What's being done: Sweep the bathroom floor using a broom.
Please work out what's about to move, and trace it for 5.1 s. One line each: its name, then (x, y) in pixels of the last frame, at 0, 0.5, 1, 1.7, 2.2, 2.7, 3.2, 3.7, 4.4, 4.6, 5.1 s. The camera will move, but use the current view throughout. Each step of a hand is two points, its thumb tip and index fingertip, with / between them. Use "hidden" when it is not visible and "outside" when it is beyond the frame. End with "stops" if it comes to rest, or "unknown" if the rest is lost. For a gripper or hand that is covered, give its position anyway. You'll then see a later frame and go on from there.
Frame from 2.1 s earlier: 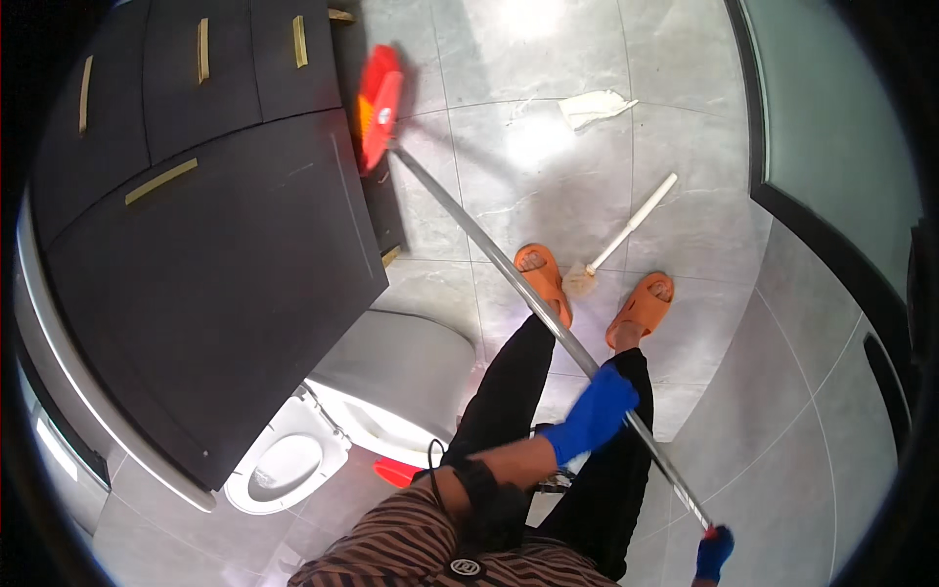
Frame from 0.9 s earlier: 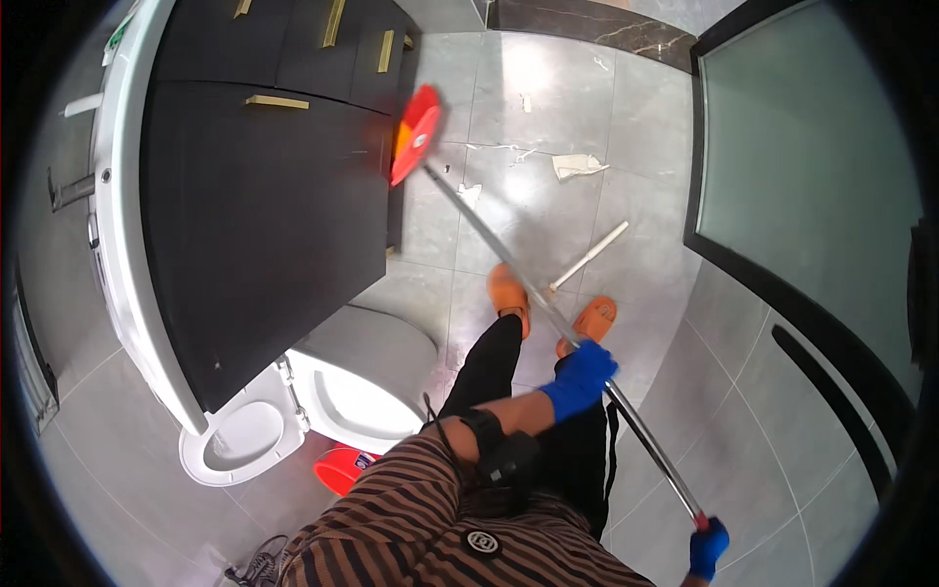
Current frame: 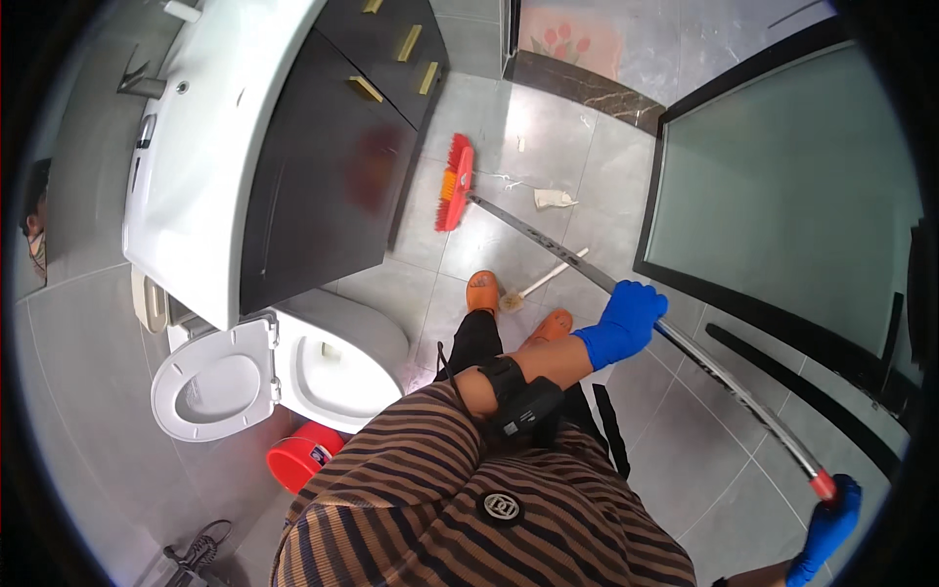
red broom with metal handle: (572, 260) (584, 232) (509, 305) (255, 368) (318, 403) (296, 407) (237, 397) (239, 356) (300, 373) (312, 374) (395, 369)
left hand: (641, 316)/(647, 312) (658, 252)/(663, 247) (579, 292)/(588, 282) (300, 286)/(299, 283) (399, 306)/(390, 305) (364, 315)/(357, 315) (296, 315)/(292, 316) (288, 299)/(279, 294) (400, 313)/(393, 306) (413, 313)/(407, 304) (502, 292)/(502, 280)

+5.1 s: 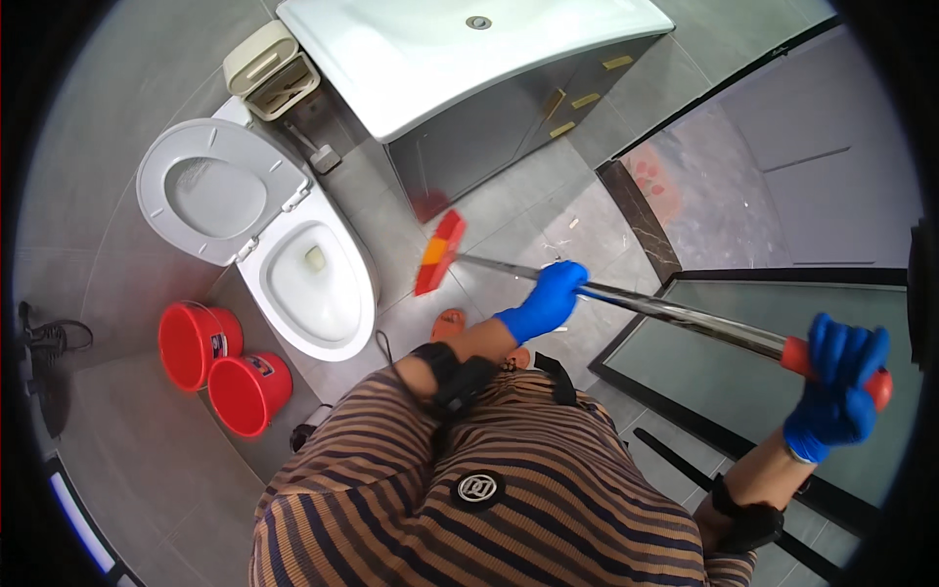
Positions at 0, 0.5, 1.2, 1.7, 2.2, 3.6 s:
red broom with metal handle: (531, 273) (612, 302) (695, 300) (715, 255) (726, 219) (715, 416)
left hand: (572, 291)/(583, 281) (648, 328)/(655, 323) (686, 329)/(693, 330) (696, 302)/(701, 305) (703, 276)/(706, 279) (632, 313)/(649, 302)

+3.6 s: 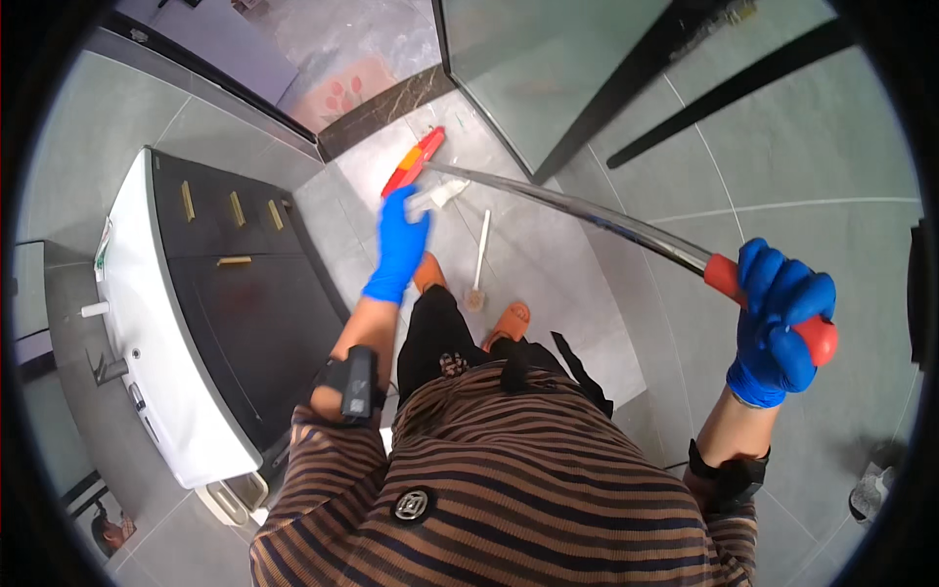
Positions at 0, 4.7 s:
red broom with metal handle: (525, 191) (603, 326)
left hand: (425, 212)/(413, 189) (644, 351)/(653, 340)

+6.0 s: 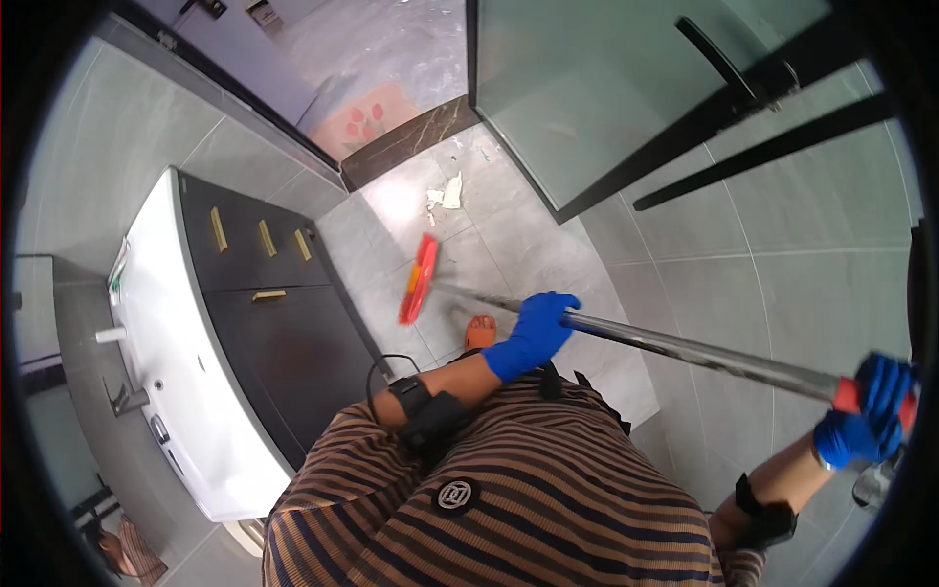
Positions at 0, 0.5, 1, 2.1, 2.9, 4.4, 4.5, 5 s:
red broom with metal handle: (575, 320) (512, 231) (488, 164) (458, 111) (502, 160) (407, 190) (382, 187) (435, 178)
left hand: (570, 324)/(579, 305) (504, 231)/(507, 213) (478, 164)/(484, 146) (526, 170)/(540, 163) (553, 223)/(568, 217) (431, 231)/(435, 221) (400, 228)/(406, 218) (482, 187)/(490, 179)

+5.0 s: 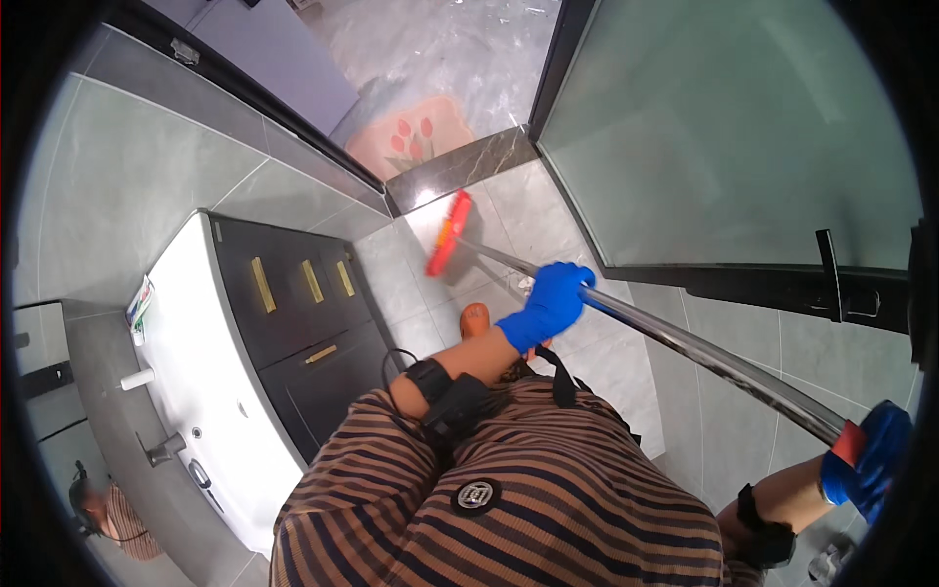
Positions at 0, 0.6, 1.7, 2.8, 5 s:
red broom with metal handle: (531, 270) (470, 270) (589, 220) (690, 418) (622, 483)
left hand: (578, 292)/(589, 286) (480, 275)/(487, 265) (581, 227)/(594, 223) (667, 406)/(674, 407) (642, 448)/(647, 443)

